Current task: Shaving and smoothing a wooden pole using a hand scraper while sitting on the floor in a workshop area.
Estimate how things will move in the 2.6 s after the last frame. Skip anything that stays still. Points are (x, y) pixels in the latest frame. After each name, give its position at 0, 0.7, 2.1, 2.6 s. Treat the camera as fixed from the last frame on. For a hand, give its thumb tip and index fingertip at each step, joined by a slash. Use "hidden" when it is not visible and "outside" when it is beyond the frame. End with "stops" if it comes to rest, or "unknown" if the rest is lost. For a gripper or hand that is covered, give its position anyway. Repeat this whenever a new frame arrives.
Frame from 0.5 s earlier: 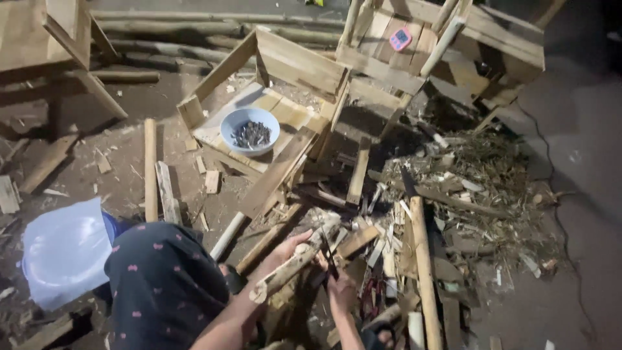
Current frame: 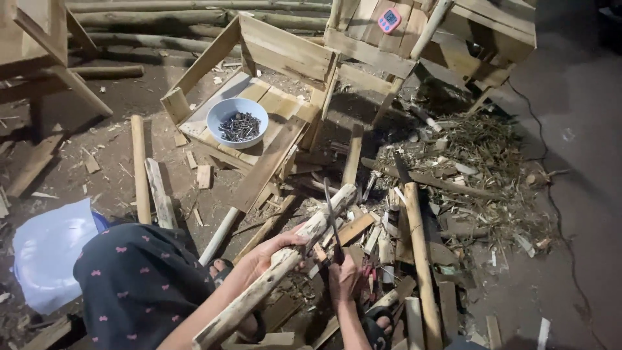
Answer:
debarked wooden pole: (284, 262) (289, 250) (275, 258) (281, 262)
curved metal scraper blade: (333, 226) (327, 208) (316, 212) (342, 201)
left hand: (303, 244)/(313, 226) (296, 232)/(304, 233) (279, 270)/(293, 223) (279, 280)/(293, 231)
right hand: (334, 262)/(335, 259) (336, 239)/(340, 231) (329, 237)/(329, 241) (344, 228)/(348, 226)

